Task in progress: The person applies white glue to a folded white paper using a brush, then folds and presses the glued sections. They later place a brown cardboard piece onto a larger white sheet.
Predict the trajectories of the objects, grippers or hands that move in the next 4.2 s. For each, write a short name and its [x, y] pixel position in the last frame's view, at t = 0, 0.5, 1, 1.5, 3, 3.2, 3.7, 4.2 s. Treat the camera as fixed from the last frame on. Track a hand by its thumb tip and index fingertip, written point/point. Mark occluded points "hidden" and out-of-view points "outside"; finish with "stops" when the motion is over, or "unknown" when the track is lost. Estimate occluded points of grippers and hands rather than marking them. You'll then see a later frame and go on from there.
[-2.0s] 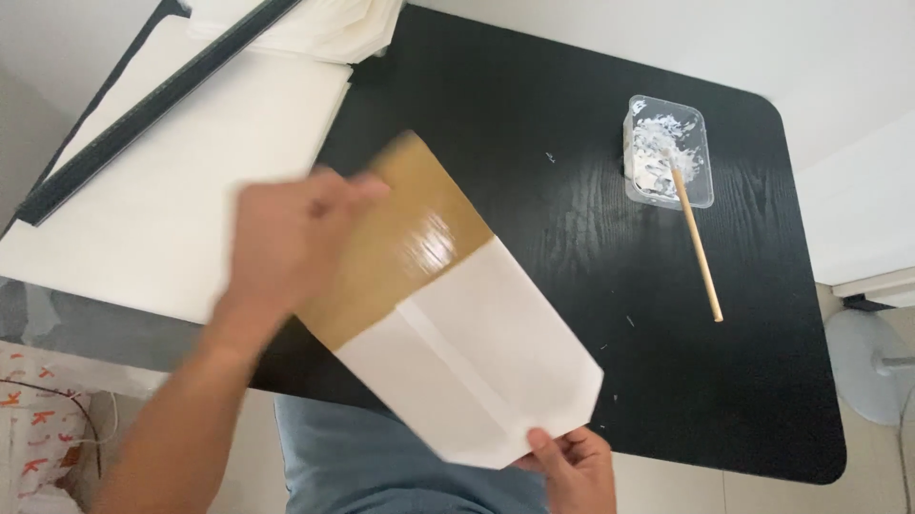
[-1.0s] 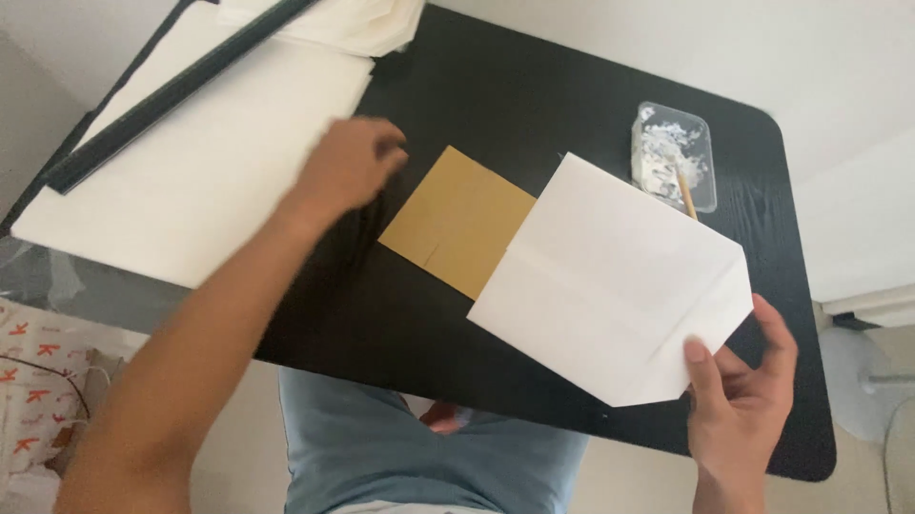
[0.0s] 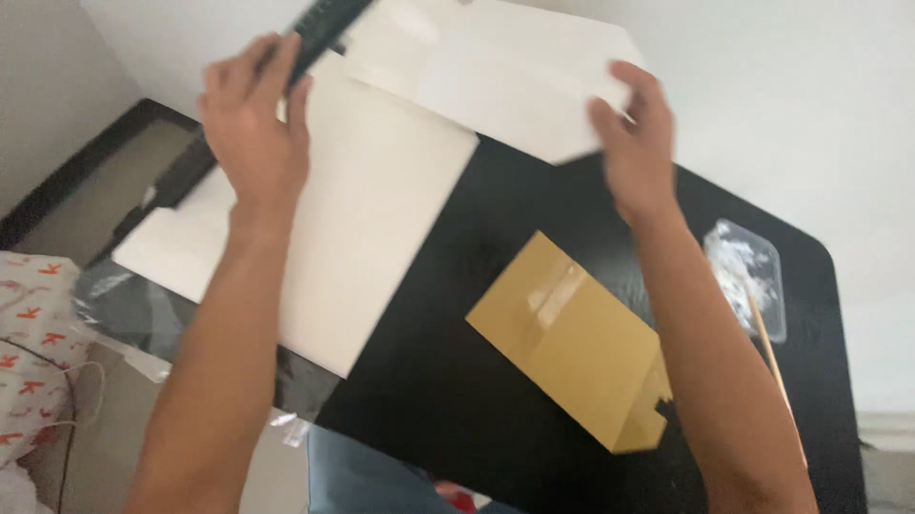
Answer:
folded white paper bag: [500, 74] [470, 63] [473, 52] [485, 49] [483, 63] [485, 65] [478, 66] [484, 61]
long black ruler: [279, 79] [345, 58] [379, 60] [374, 59] [382, 73] [379, 76] stops
left hand: [309, 73]/[297, 35] [346, 87]/[344, 59] [369, 98]/[370, 71] [366, 100]/[367, 73] [374, 104]/[377, 81] [373, 107]/[377, 81] [366, 109]/[374, 85] [366, 105]/[371, 81]
right hand: [600, 106]/[614, 72] [506, 61]/[533, 55] [464, 104]/[472, 70] [439, 113]/[454, 59] [535, 90]/[526, 73] [535, 79]/[522, 72] [556, 65]/[517, 80] [529, 91]/[535, 99]

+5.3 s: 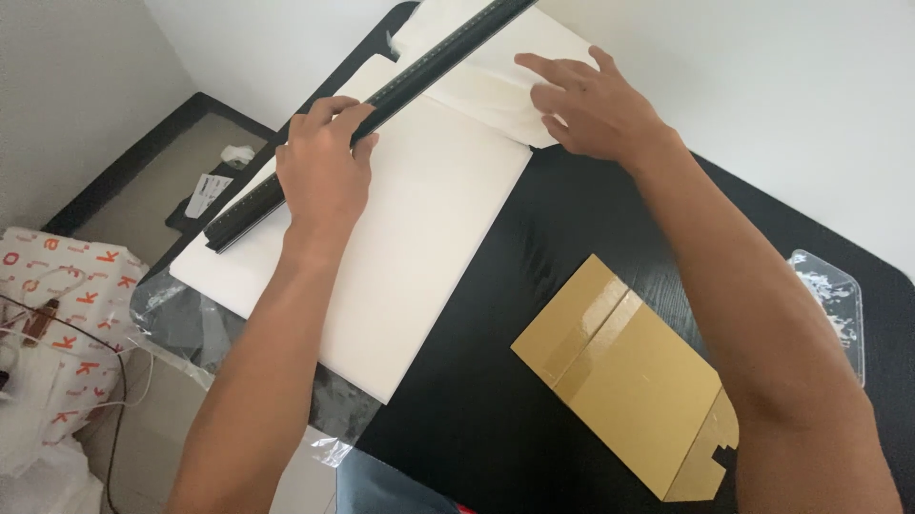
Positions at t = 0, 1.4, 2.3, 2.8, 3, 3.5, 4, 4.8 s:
right hand: [550, 114]/[553, 107] [546, 85]/[536, 66] [542, 79]/[538, 79] [540, 78]/[538, 80] [539, 88]/[536, 81] [539, 91]/[524, 77] [542, 76]/[533, 76] [531, 76]/[531, 81]

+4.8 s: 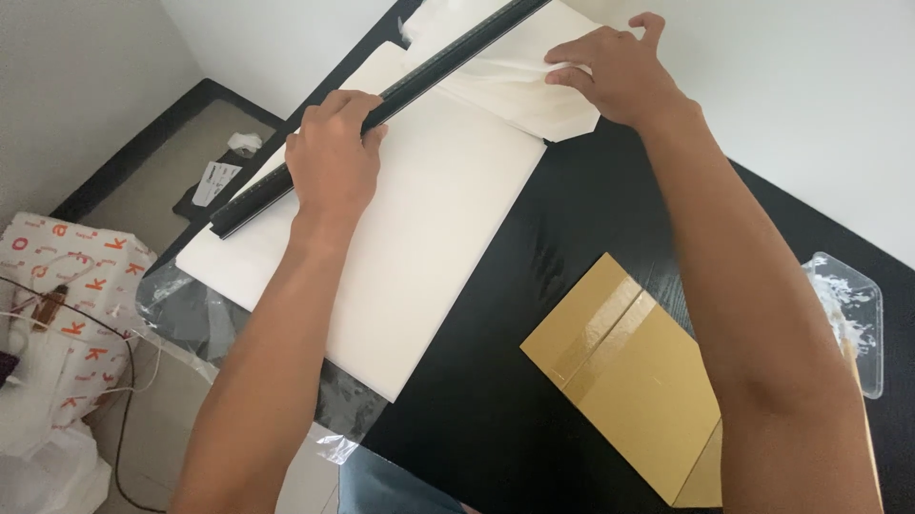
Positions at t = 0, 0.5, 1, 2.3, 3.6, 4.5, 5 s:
brown cardboard template: [633, 380] [633, 380] [633, 380] [633, 380] [633, 380] [702, 396] [680, 472]
long black ruler: [387, 104] [387, 102] [387, 106] [387, 126] [393, 132] stops
white paper sheet: hidden hidden hidden hidden [408, 245] [596, 411] [567, 415]
left hand: [375, 133]/[374, 106] [375, 131]/[373, 104] [374, 132]/[374, 104] [403, 139]/[405, 113] [425, 361]/[410, 343] outside outside/[604, 466]
right hand: [548, 68]/[548, 73] [526, 96]/[535, 73] [505, 103]/[520, 55] [616, 282]/[639, 216] outside outside/[714, 481] outside

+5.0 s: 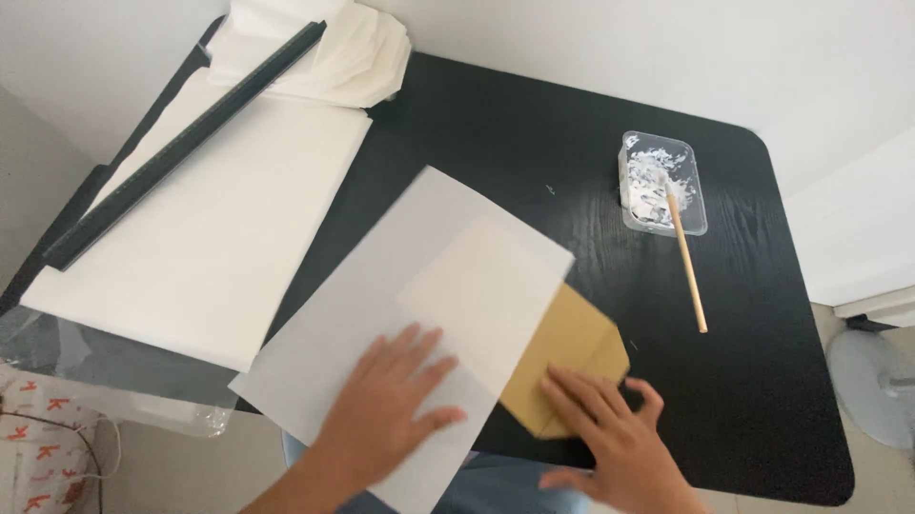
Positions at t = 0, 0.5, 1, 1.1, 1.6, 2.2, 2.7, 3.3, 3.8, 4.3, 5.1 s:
brown cardboard template: [558, 357] [591, 413] [593, 407] [592, 403] [590, 404] [717, 384] [500, 261] [503, 278] [494, 292] [487, 279] [488, 257]
white paper sheet: [407, 328] [421, 307] [443, 285] [451, 298] [479, 314] [478, 298] [481, 269] [491, 267] [483, 276] stops
left hand: [459, 412]/[452, 362] [450, 353]/[458, 319] [468, 346]/[482, 322] [481, 367]/[495, 332] [508, 396]/[527, 348] [486, 379]/[505, 346] [451, 314]/[445, 310] [461, 269]/[447, 223] [449, 283]/[444, 232] [430, 253]/[415, 250] [424, 248]/[421, 231]
right hand: [535, 482]/[545, 382] outside/[606, 464] outside/[639, 468] [653, 504]/[613, 457] [591, 469]/[573, 435] [879, 475]/[833, 435] [515, 369]/[497, 307] [557, 256]/[566, 228] [561, 279]/[558, 268] [566, 283]/[562, 257] [574, 279]/[555, 249]

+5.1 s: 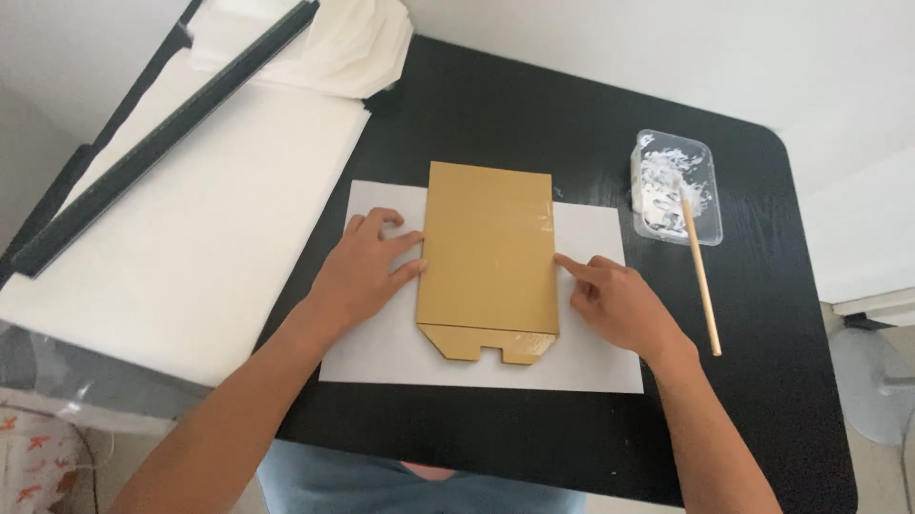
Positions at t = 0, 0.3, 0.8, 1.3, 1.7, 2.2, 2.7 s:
white paper sheet: [482, 288] [482, 291] [483, 301] [483, 322] [487, 309] [486, 303] [487, 299]
left hand: [421, 258]/[419, 238] [427, 261]/[423, 232] [437, 258]/[429, 235] [454, 252]/[438, 216] [448, 263]/[435, 228] [419, 262]/[431, 243] [410, 262]/[431, 241]
right hand: [580, 294]/[561, 260] [583, 294]/[564, 255] [582, 297]/[570, 270] [572, 286]/[558, 241] [569, 281]/[566, 242] stops

